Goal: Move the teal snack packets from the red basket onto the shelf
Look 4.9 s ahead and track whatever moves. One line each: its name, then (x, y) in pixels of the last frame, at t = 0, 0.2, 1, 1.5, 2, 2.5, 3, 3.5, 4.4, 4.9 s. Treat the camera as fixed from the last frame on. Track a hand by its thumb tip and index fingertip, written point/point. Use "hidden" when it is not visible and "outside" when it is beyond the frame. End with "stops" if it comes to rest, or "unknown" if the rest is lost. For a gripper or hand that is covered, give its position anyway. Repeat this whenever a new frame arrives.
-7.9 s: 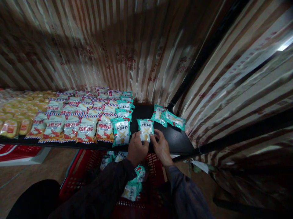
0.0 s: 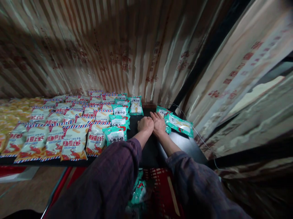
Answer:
teal snack packet: (163, 117) (164, 120) (164, 148) (165, 154) (166, 161) (161, 158) (157, 167) (153, 165) (148, 176) (147, 179)
left hand: (148, 118)/(151, 121) (153, 123)/(154, 124) (146, 155)/(149, 149) (157, 169)/(152, 155) (156, 178)/(152, 159) (158, 172)/(157, 162) unknown
right hand: (150, 118)/(150, 113) (150, 124)/(150, 117) (157, 158)/(151, 146) (170, 170)/(169, 157) (171, 177)/(166, 164) (183, 176)/(159, 164) (162, 183)/(159, 164) (158, 185)/(159, 162) (165, 184)/(160, 169) (164, 183)/(158, 168)

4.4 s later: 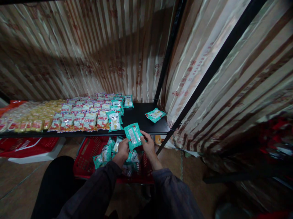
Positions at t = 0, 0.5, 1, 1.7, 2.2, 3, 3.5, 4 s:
teal snack packet: (134, 136) (133, 138) (134, 138) (139, 138) (138, 135) (140, 137) (139, 137) (136, 132)

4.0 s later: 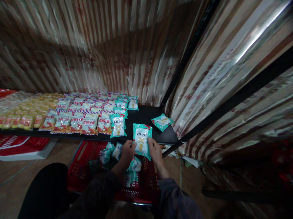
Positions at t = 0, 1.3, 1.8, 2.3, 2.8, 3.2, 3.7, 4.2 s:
teal snack packet: (142, 141) (141, 125) (140, 120) (140, 116) (138, 112) (136, 110) (135, 108) (135, 107)
left hand: (137, 141)/(135, 143) (134, 130)/(133, 125) (136, 130)/(133, 122) (136, 128)/(134, 120) (136, 124)/(134, 117) (135, 121)/(135, 115) (135, 120)/(135, 114) (137, 119)/(135, 114)
right hand: (148, 138)/(145, 144) (144, 133)/(145, 131) (144, 128)/(144, 128) (144, 123)/(143, 122) (142, 118)/(141, 117) (140, 115)/(139, 114) (139, 113)/(139, 113) (139, 113)/(139, 112)

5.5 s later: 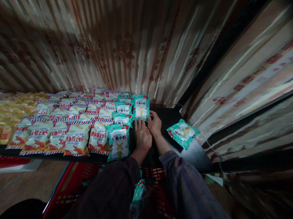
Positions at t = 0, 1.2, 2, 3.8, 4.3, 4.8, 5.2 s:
teal snack packet: hidden hidden hidden (129, 201) outside outside outside
left hand: (144, 128)/(143, 120) (144, 131)/(146, 124) (151, 148)/(150, 139) (117, 194)/(118, 193) (117, 216)/(121, 210) (125, 214)/(127, 210) (125, 211)/(123, 208)
right hand: (148, 116)/(148, 112) (148, 121)/(150, 116) (152, 139)/(148, 137) (144, 198)/(146, 181) outside/(133, 211) outside/(139, 211) outside/(136, 218)

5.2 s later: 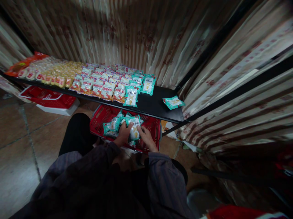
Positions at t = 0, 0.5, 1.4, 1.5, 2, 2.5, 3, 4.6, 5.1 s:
left hand: (133, 123)/(131, 124) (130, 123)/(131, 126) (133, 128)/(132, 124) (133, 129)/(132, 125) (131, 129)/(131, 124) (134, 128)/(133, 125) (138, 129)/(135, 126) (132, 126)/(132, 126) unknown
right hand: (138, 126)/(136, 130) (139, 125)/(135, 131) (143, 124)/(139, 131) (143, 124)/(139, 131) (140, 125)/(137, 130) (140, 125)/(138, 129) (138, 127)/(137, 127) (137, 127)/(138, 133) (134, 128)/(133, 128)

